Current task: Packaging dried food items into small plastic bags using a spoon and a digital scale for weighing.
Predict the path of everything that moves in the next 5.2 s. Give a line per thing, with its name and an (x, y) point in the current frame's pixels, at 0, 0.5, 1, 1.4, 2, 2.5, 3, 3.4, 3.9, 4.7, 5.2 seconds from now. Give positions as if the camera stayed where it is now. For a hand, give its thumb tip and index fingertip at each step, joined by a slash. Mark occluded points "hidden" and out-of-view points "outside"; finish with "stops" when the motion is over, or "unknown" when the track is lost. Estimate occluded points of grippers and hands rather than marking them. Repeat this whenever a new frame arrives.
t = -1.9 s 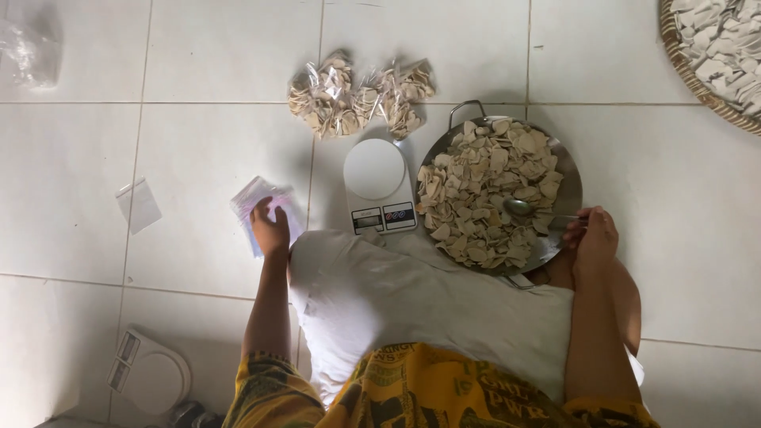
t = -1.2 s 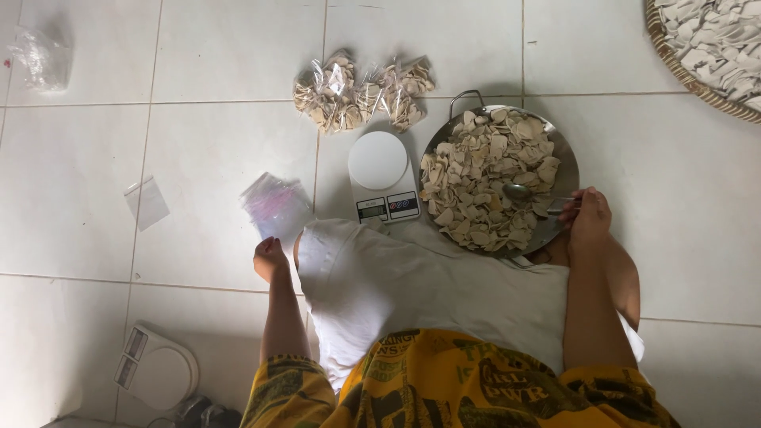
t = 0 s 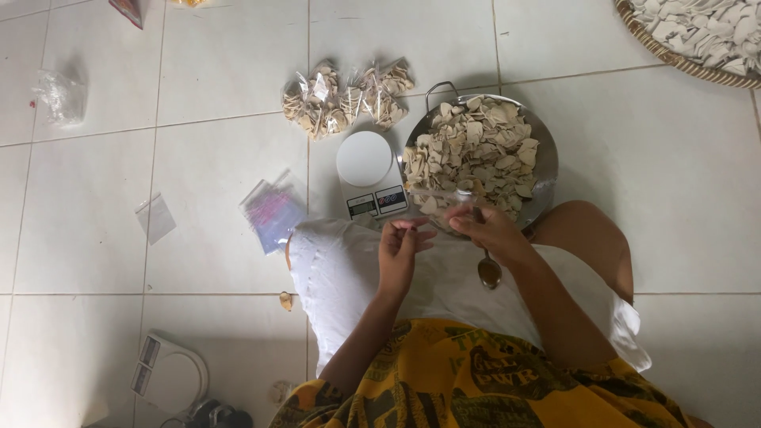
metal spoon: (485, 247) (474, 252) (467, 257) (467, 261) (469, 259) (471, 257) (482, 244) hidden hidden (554, 165) (557, 150)
small clear zip bag: (438, 212) (427, 236) (427, 243) (428, 247) (422, 240) (429, 254) (425, 236) (427, 239) (424, 237) (407, 224) (413, 233)
left hand: (411, 228)/(410, 225) (400, 232)/(391, 208) (418, 236)/(408, 213) (418, 234)/(416, 227) (423, 239)/(420, 227) (420, 244)/(424, 238) (418, 236)/(415, 228) (419, 240)/(416, 223) (414, 245)/(404, 219) (399, 239)/(403, 235) (394, 238)/(397, 237)
right hand: (454, 219)/(448, 209) (443, 232)/(446, 233) (436, 236)/(442, 241) (435, 234)/(441, 242) (432, 239)/(430, 202) (438, 223)/(437, 232) (456, 219)/(450, 204) (442, 229)/(437, 212) (438, 244)/(436, 243) (602, 167)/(579, 172) (579, 162)/(570, 161)

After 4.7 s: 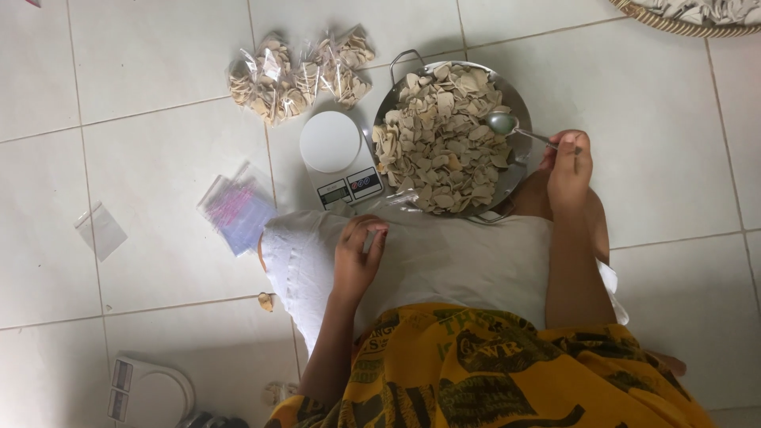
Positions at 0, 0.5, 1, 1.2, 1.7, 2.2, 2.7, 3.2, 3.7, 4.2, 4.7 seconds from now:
metal spoon: (530, 134) (531, 118) (515, 142) (517, 142) (518, 143) (514, 149) (480, 140) (522, 137) (516, 156) (508, 160) (501, 165)
small clear zip bag: (390, 215) (396, 224) (388, 221) (379, 213) (392, 210) (428, 197) (439, 176) (423, 185) (423, 190) stops
left hand: (381, 229)/(386, 225) (376, 228)/(379, 228) (369, 226)/(371, 227) (365, 226)/(368, 227) (380, 225)/(382, 225) (412, 209)/(414, 208) (423, 187)/(426, 184) (408, 198)/(410, 197) (409, 204)/(410, 204) stops
right hand: (579, 133)/(555, 139) (554, 129)/(545, 128) (561, 134)/(540, 140) (566, 136)/(544, 140) (563, 135)/(541, 139) (561, 139)/(538, 145) (546, 139)/(521, 140) (541, 134)/(540, 136) (557, 135)/(533, 146) (543, 136)/(523, 146) (537, 138)/(518, 149)

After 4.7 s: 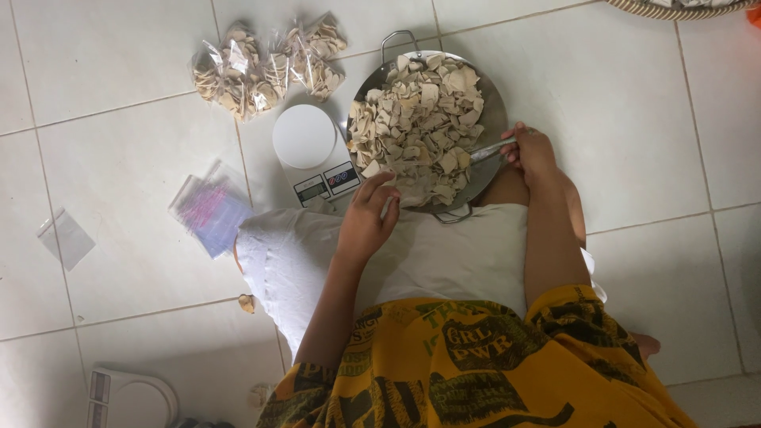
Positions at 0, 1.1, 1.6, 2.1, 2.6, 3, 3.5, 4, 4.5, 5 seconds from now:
metal spoon: (485, 152) (465, 140) (517, 123) (482, 157) (479, 149) (471, 152) (470, 151) (469, 152) (471, 148) (492, 138)
small clear zip bag: (405, 183) (431, 190) (423, 172) (405, 171) (400, 170) (400, 172) (398, 172) (396, 172) (396, 171) (407, 177)
left hand: (393, 196)/(395, 196) (415, 197)/(422, 193) (407, 193)/(412, 189) (395, 195)/(397, 193) (391, 195)/(394, 193) (391, 196)/(393, 194) (390, 196)/(392, 194) (388, 196)/(391, 193) (387, 195)/(391, 192) (397, 196)/(400, 193)
right hand: (520, 124)/(501, 136) (512, 109)/(487, 124) (583, 105)/(550, 115) (509, 127)/(494, 144) (510, 126)/(492, 137) (495, 130)/(481, 141) (495, 130)/(481, 142) (498, 129)/(481, 141) (503, 125)/(487, 136) (541, 112)/(518, 125)

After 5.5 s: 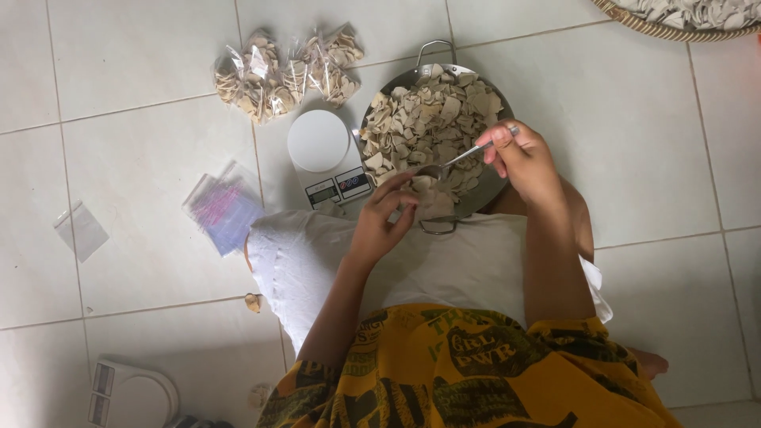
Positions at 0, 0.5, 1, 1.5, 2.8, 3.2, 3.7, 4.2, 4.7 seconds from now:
metal spoon: (464, 156) (523, 149) (494, 158) (488, 161) (468, 167) (467, 167) (465, 168) (498, 143) (459, 152)
small clear zip bag: (429, 196) (415, 187) (406, 180) (407, 182) (398, 180) (399, 181) (397, 180) (411, 181) (423, 195)
left hand: (413, 204)/(417, 201) (405, 201)/(411, 198) (397, 203)/(401, 201) (397, 204)/(400, 202) (389, 203)/(394, 201) (388, 202)/(393, 200) (387, 202)/(391, 200) (402, 203)/(405, 199) (412, 202)/(416, 200)
right hand: (500, 124)/(483, 137) (570, 121)/(547, 137) (526, 135)/(512, 150) (514, 139)/(500, 149) (483, 147)/(477, 163) (486, 149)/(475, 161) (492, 147)/(479, 158) (548, 118)/(524, 131) (520, 130)/(495, 139)

